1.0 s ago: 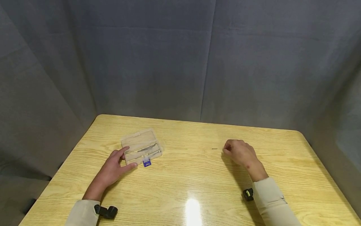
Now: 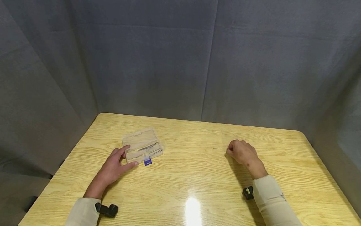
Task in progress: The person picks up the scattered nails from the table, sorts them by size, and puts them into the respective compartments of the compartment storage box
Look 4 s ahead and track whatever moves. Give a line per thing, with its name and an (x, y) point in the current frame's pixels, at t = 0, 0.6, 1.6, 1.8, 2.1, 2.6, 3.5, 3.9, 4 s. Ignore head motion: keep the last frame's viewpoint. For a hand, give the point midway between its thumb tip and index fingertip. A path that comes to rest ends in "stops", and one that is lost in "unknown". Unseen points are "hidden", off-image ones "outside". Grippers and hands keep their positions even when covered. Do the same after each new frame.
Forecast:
small metal nail: hidden hidden hidden (226, 156) (222, 156) (216, 155) (193, 154) (183, 155) (181, 155)
right hand: (226, 149) (225, 152) (226, 151) (225, 151) (222, 151) (216, 151) (194, 151) (184, 151) (182, 151)

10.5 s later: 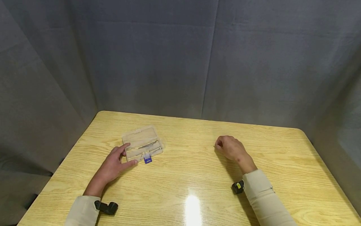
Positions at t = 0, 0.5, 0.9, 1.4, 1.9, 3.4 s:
small metal nail: (215, 146) hidden hidden hidden (209, 143) (175, 149)
right hand: (215, 144) (217, 146) (216, 146) (215, 145) (209, 143) (175, 147)

